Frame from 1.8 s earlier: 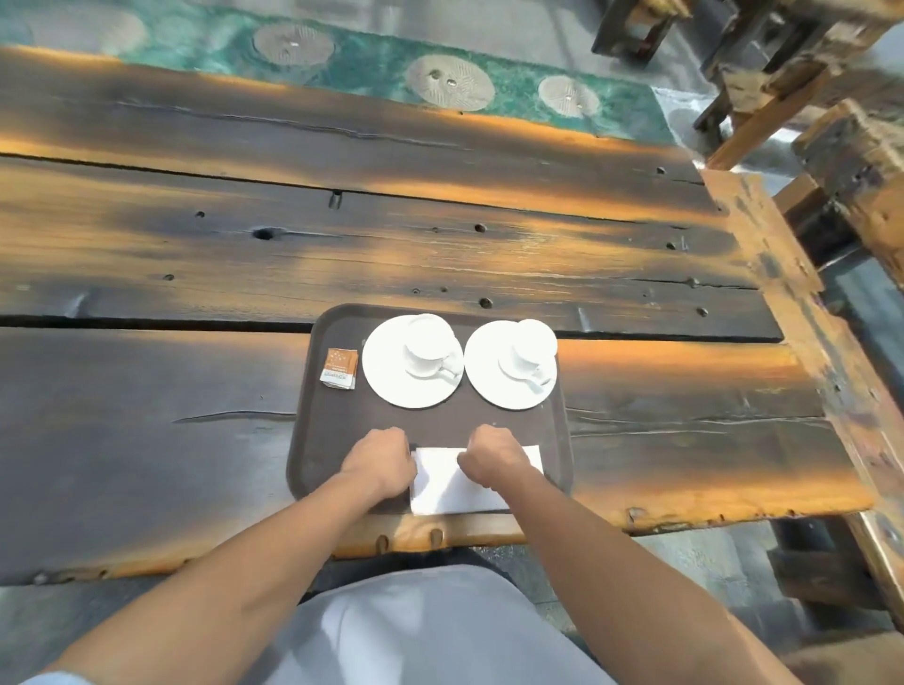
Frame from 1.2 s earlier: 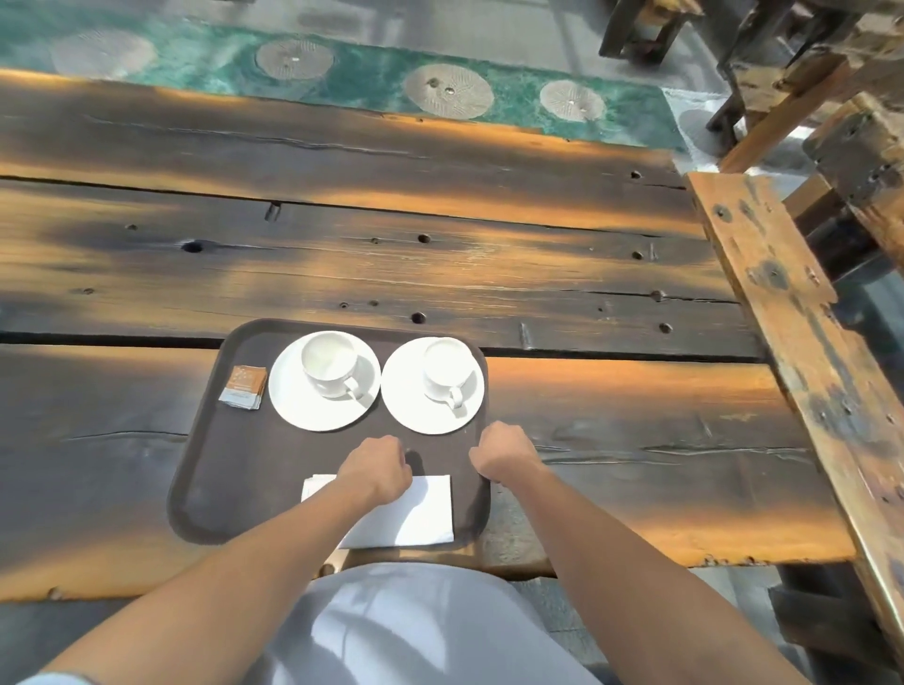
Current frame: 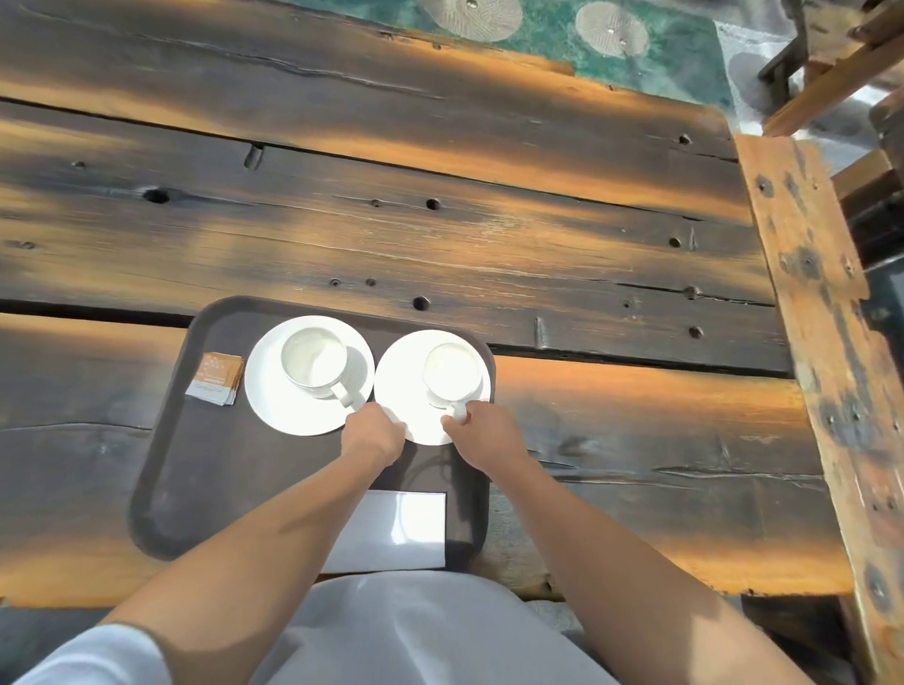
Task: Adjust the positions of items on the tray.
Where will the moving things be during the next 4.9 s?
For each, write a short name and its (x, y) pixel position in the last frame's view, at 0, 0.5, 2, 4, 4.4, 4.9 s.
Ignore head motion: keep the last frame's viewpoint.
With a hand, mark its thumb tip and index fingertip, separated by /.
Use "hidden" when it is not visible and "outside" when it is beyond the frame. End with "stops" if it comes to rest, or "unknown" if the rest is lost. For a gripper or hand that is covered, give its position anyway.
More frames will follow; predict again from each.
left hand: (398, 424)/(392, 439) (407, 437)/(399, 433) (274, 409)/(265, 418) (273, 408)/(266, 404) (273, 409)/(266, 409) (302, 453)/(304, 466)
right hand: (447, 412)/(461, 426) (443, 410)/(456, 429) (358, 412)/(358, 415) (288, 431)/(300, 434) (289, 408)/(304, 426) (389, 449)/(401, 470)

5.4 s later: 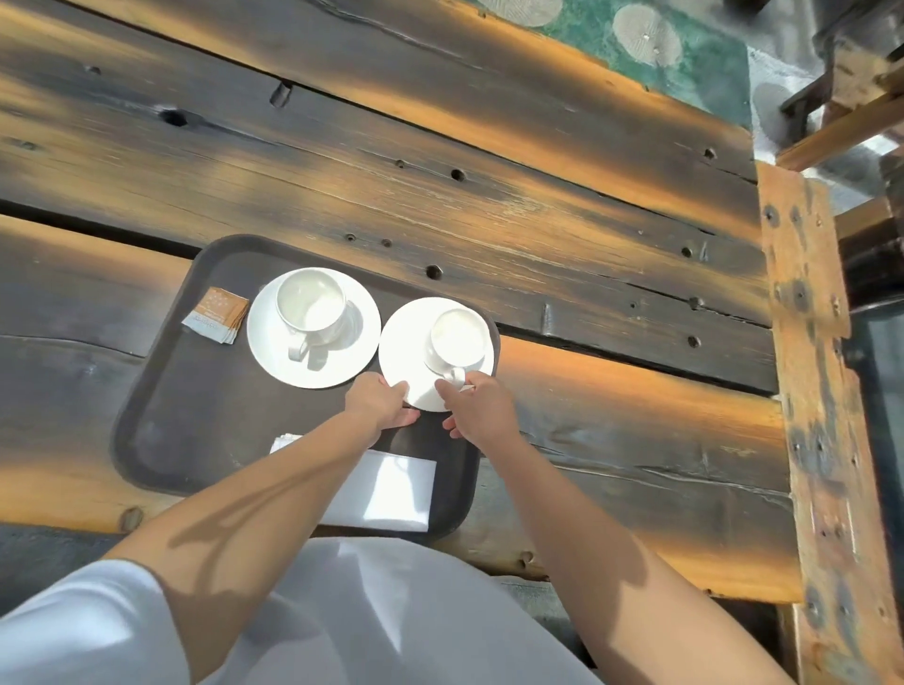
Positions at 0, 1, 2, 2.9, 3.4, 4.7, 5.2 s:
white paper napkins: (362, 489) (362, 489) (359, 463) (344, 448) (358, 450) stops
left hand: (402, 388)/(391, 392) (403, 394)/(400, 402) (298, 459)/(279, 450) (255, 411)/(239, 403) (173, 312)/(171, 293) (192, 305)/(212, 308) (186, 319)/(197, 310)
right hand: (440, 379)/(452, 382) (429, 376)/(440, 378) (422, 486)/(425, 478) (407, 429)/(412, 429) (233, 353)/(238, 344) (223, 325)/(211, 327) (231, 326)/(209, 317)

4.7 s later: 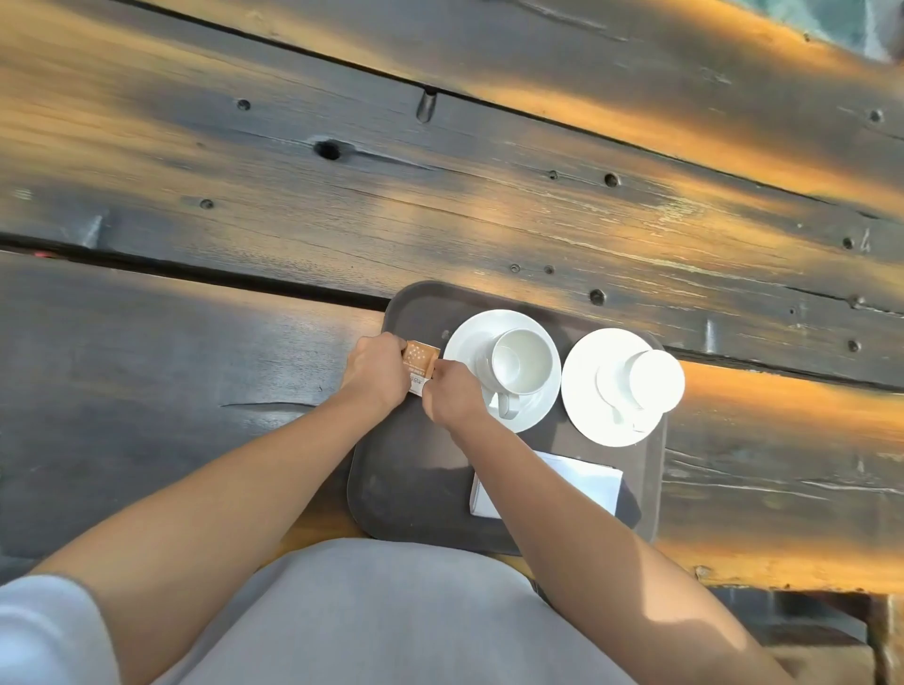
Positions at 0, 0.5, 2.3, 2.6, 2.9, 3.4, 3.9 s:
left hand: (394, 364)/(406, 361) (388, 377)/(391, 363) (566, 612)/(546, 603) (590, 542)/(578, 541) (591, 463)/(595, 465) (583, 431)/(574, 432) (574, 433)/(568, 435)
right hand: (434, 387)/(423, 390) (440, 386)/(433, 388) (658, 618)/(650, 632) (648, 534)/(636, 535) (643, 461)/(636, 468) (623, 436)/(626, 454) (617, 447)/(621, 464)

